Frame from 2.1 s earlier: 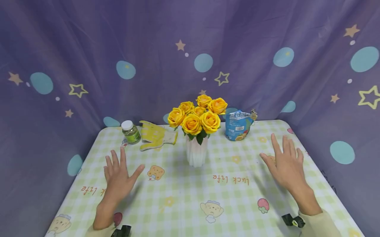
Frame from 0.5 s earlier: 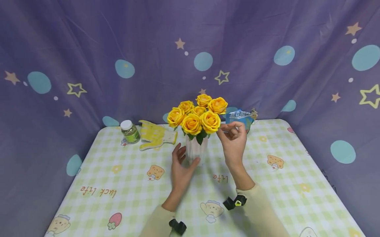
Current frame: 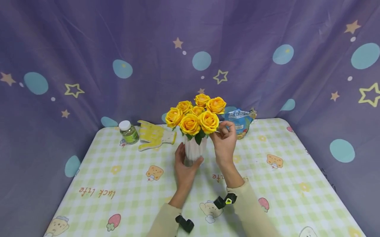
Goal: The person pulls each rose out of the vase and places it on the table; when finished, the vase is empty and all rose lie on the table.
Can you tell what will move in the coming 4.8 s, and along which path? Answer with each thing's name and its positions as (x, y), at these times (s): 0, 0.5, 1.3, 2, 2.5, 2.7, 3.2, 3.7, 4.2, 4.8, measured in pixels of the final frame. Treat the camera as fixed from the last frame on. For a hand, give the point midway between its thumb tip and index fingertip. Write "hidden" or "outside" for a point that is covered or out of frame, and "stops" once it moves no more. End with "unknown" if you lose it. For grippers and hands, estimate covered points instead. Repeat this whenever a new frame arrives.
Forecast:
yellow rose: (208, 121) (208, 121) (210, 121) (212, 118) (213, 116) (214, 114) (219, 106) (214, 113) (210, 121) (209, 121)
yellow rose: (216, 105) (216, 105) (215, 103) (220, 104) (220, 104) (221, 101) (223, 92) (218, 99) (214, 107) (210, 102)
right hand: (210, 126) (209, 125) (209, 118) (213, 113) (213, 111) (215, 109) (217, 102) (213, 106) (211, 115) (210, 129)

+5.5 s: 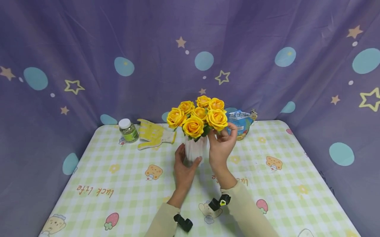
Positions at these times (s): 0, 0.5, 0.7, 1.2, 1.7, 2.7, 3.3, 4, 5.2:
yellow rose: (217, 119) (227, 114) (231, 112) (244, 99) (264, 91) (293, 88) (258, 111) (226, 127) (212, 147)
right hand: (212, 125) (219, 121) (222, 117) (231, 106) (247, 102) (273, 102) (252, 129) (225, 142) (211, 158)

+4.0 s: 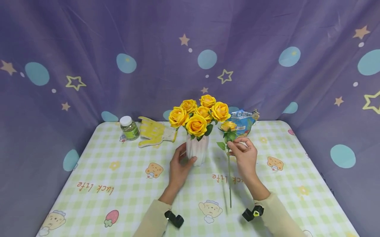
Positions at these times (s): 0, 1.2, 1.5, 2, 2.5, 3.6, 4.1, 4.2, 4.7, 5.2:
yellow rose: (229, 127) (213, 146) stops
right hand: (227, 142) (212, 158) (213, 158) (214, 162) (213, 162) (226, 141) (227, 133) (226, 131) (219, 127) (213, 124)

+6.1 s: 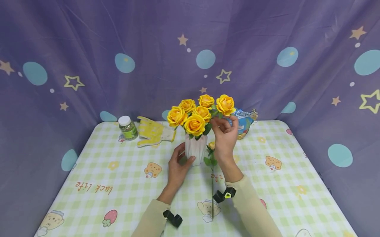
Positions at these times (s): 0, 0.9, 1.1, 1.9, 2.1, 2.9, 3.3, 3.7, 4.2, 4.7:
yellow rose: (225, 105) (244, 92) (249, 90) (281, 84) (287, 84) (300, 86) (275, 94) (252, 108) (234, 127) (227, 137)
right hand: (214, 119) (227, 108) (230, 106) (250, 100) (254, 99) (269, 103) (255, 114) (242, 127) (229, 143) (225, 151)

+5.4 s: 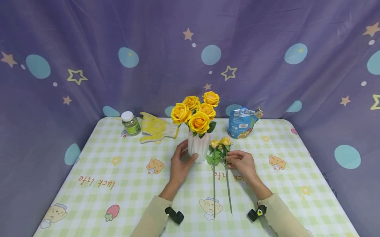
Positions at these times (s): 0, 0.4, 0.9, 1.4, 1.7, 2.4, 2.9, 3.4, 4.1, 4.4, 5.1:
yellow rose: (199, 122) (199, 122) (199, 122) (199, 122) (199, 122) (199, 122) (199, 122) (198, 123) (199, 124) (201, 123) (213, 113)
right hand: (222, 156) (223, 155) (229, 149) (235, 141) (234, 139) (216, 131) (205, 128) (200, 124) (203, 124) (205, 121) (213, 118)

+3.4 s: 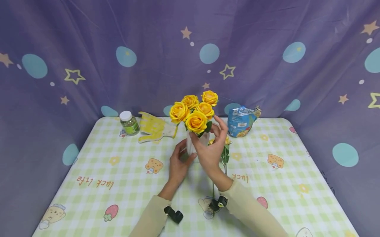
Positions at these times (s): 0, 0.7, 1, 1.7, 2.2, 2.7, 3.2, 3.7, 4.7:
yellow rose: (197, 122) (198, 124) (200, 122) (212, 112) (218, 108) (233, 101) (257, 93) (281, 89) (300, 88)
right hand: (199, 123) (201, 123) (204, 120) (211, 118) (215, 111) (228, 107) (247, 102) (268, 97) (288, 100)

